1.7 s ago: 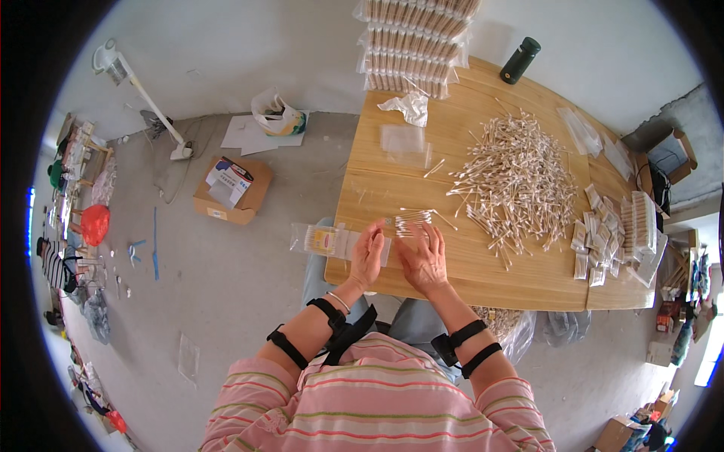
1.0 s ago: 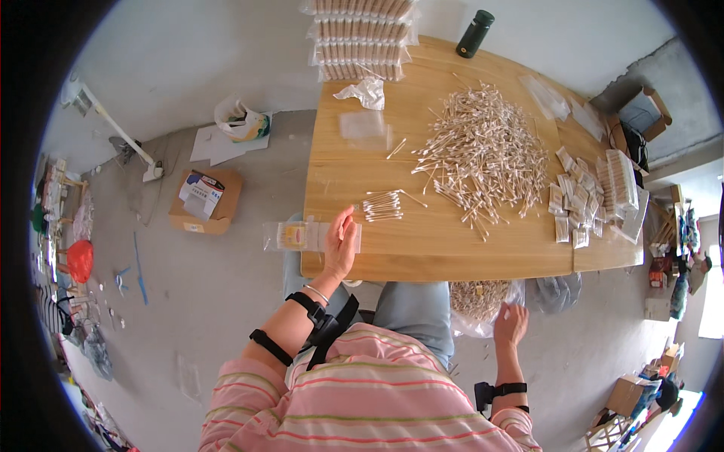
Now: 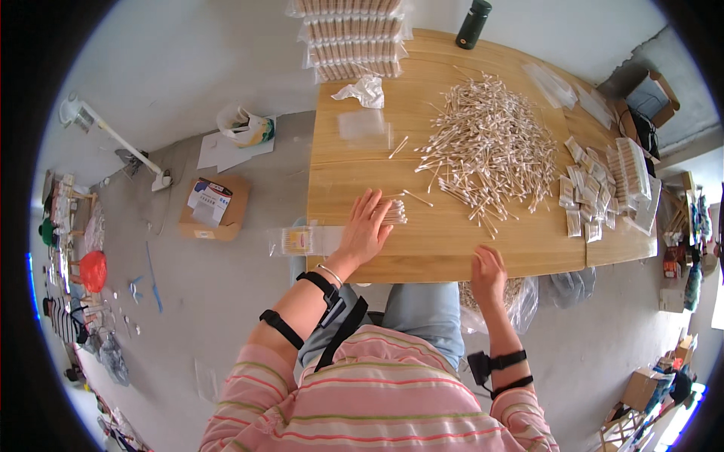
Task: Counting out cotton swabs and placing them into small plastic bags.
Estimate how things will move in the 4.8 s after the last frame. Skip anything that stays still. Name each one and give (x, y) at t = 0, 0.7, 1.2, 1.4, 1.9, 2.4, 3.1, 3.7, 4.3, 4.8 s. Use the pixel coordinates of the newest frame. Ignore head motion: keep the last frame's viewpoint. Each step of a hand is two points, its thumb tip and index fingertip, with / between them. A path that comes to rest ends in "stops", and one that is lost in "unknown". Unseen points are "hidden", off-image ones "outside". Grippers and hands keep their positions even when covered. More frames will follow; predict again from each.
bunch of cotton swabs: (388, 211) (399, 219) (386, 230) (386, 222) (388, 219) (384, 230) stops
left hand: (388, 227)/(388, 199) (398, 236)/(395, 210) (355, 221)/(346, 201) (356, 220)/(349, 201) (351, 213)/(346, 196) (362, 218)/(360, 201) (342, 214)/(346, 198) unknown
right hand: (476, 258)/(477, 249) (409, 212)/(405, 203) (371, 256)/(387, 219) (370, 243)/(388, 204) (374, 236)/(388, 199) (398, 222)/(412, 196) (369, 263)/(380, 222) (373, 261)/(380, 223) (393, 218)/(394, 194) (374, 247)/(383, 213)

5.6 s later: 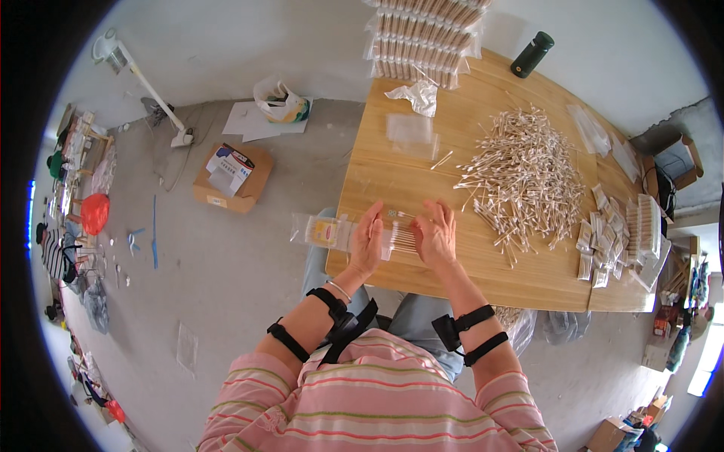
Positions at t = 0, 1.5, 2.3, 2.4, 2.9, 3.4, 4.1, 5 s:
single cotton swab: hidden (446, 229) (452, 222) (450, 227) (429, 253) (490, 316) hidden hidden
left hand: (378, 220)/(378, 204) (392, 228)/(396, 214) (433, 257)/(428, 227) (435, 254)/(431, 229) (427, 250)/(426, 244) (378, 236)/(378, 231) (378, 232)/(377, 216) (375, 220)/(376, 203)
right hand: (417, 228)/(416, 224) (424, 237)/(421, 224) (448, 226)/(446, 222) (451, 228)/(449, 225) (434, 259)/(432, 259) (488, 320)/(488, 318) (410, 259)/(406, 252) (416, 238)/(423, 210)

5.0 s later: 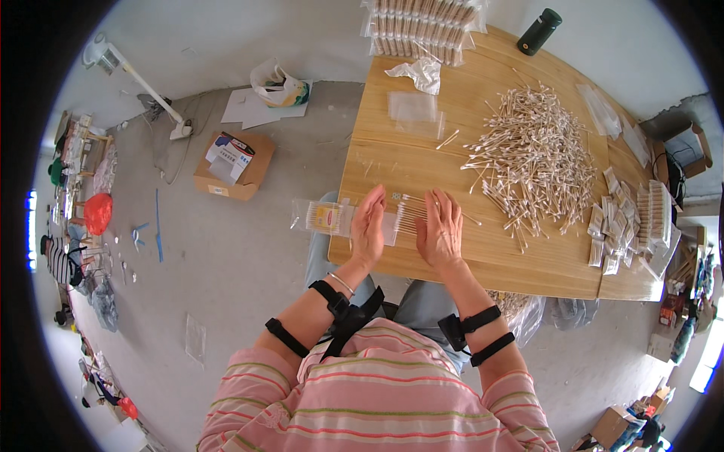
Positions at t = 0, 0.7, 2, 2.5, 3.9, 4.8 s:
left hand: (378, 204)/(379, 186) (389, 200)/(393, 183) (386, 206)/(391, 187) (383, 211)/(384, 192) (409, 267)/(398, 227) (412, 257)/(399, 220)
right hand: (422, 221)/(429, 192) (424, 207)/(424, 186) (433, 213)/(424, 197) (392, 251)/(417, 209) (392, 254)/(417, 207) (397, 256)/(416, 207)

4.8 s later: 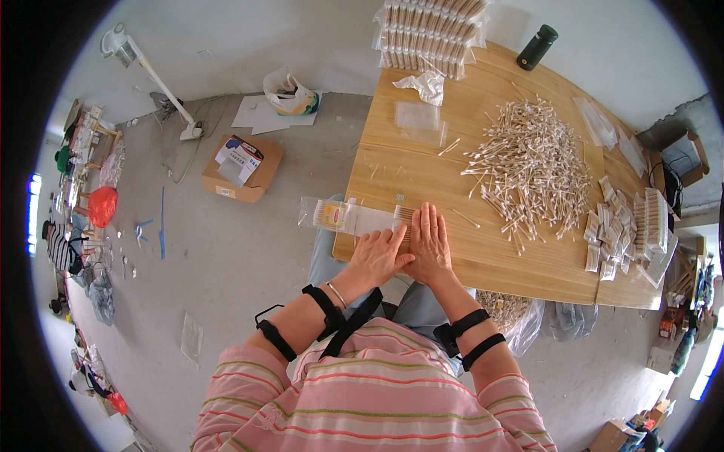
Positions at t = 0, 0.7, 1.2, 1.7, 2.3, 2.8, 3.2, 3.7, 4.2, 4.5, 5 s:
bunch of cotton swabs: (412, 224) (412, 225) (412, 227) (412, 227) (407, 230) (401, 230) (381, 224) (374, 224) (361, 222) (359, 220) (354, 219)
single cotton swab: hidden hidden hidden (413, 211) (415, 183) stops
left hand: (413, 257)/(402, 222) (415, 248)/(403, 216) (413, 243)/(402, 212) (407, 222)/(401, 203) (392, 221)/(387, 200) (384, 218)/(391, 199) (365, 215)/(370, 197) (351, 218)/(347, 193) (329, 202)/(331, 191) (324, 201)/(332, 189) (316, 206)/(327, 190)
right hand: (399, 258)/(419, 210) (397, 251)/(419, 211) (394, 253)/(419, 211) (387, 256)/(418, 210) (388, 255)/(419, 215) (383, 258)/(410, 224) (370, 249)/(389, 219) (362, 249)/(385, 215) (346, 247)/(373, 212) (340, 245)/(367, 210) (372, 212)/(393, 187)

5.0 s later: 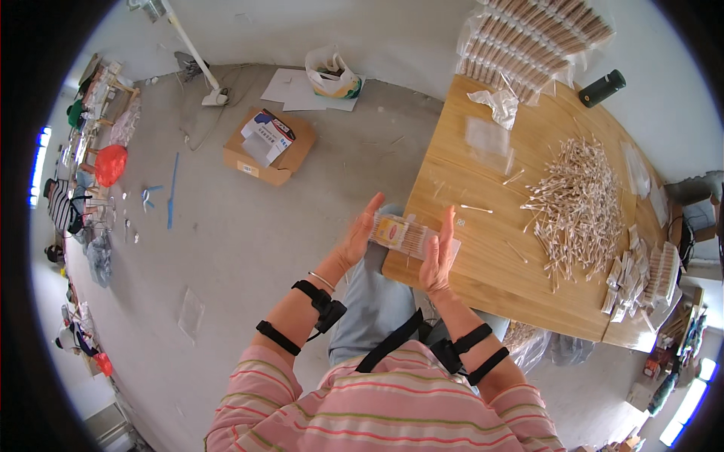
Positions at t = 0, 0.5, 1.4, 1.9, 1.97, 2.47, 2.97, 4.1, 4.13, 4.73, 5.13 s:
bunch of cotton swabs: (415, 240) (391, 229) stops
single cotton swab: (476, 209) (476, 209) (470, 218) (463, 257) (464, 260) (470, 254) hidden hidden hidden hidden hidden
left hand: (369, 214)/(377, 194) (372, 218)/(383, 196) (379, 207)/(380, 200) (459, 259)/(462, 256) (461, 261)/(463, 259) (459, 259)/(462, 252) (474, 248)/(479, 237) (458, 269)/(466, 257) (460, 267)/(467, 255) (504, 211)/(501, 203) (464, 242)/(466, 236)
right hand: (434, 234)/(454, 208) (404, 234)/(422, 202) (469, 227)/(470, 218) (509, 265)/(514, 257) (512, 261)/(516, 253) (487, 261)/(493, 250) (505, 251)/(513, 244) (488, 233)/(500, 223) (487, 234)/(497, 224) (511, 248)/(519, 234) (512, 247)/(523, 232)

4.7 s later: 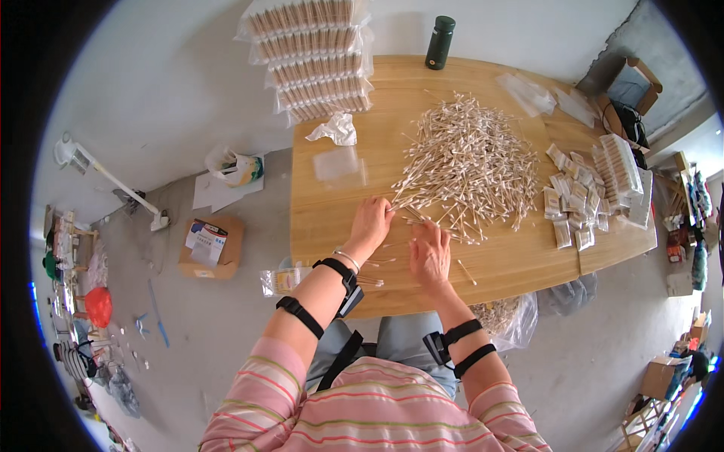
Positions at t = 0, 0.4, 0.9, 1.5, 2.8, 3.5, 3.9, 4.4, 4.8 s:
loose bunch of cotton swabs: (373, 272) (374, 264) (380, 263) (380, 268) (387, 263) (389, 263) (390, 260) (366, 257) (374, 255)
left hand: (392, 215)/(386, 210) (365, 261)/(365, 256) (376, 273)/(372, 254) (374, 272)/(373, 266) (390, 284)/(380, 251) (396, 281)/(381, 244) (396, 275)/(382, 236) (347, 266)/(336, 244) (367, 270)/(362, 246)
right hand: (415, 244)/(415, 228) (418, 242)/(420, 224) (412, 254)/(407, 242) (434, 251)/(434, 246) (412, 246)/(409, 241) (422, 246)/(424, 228) (414, 257)/(417, 238) (365, 271)/(371, 239) (401, 252)/(395, 233)

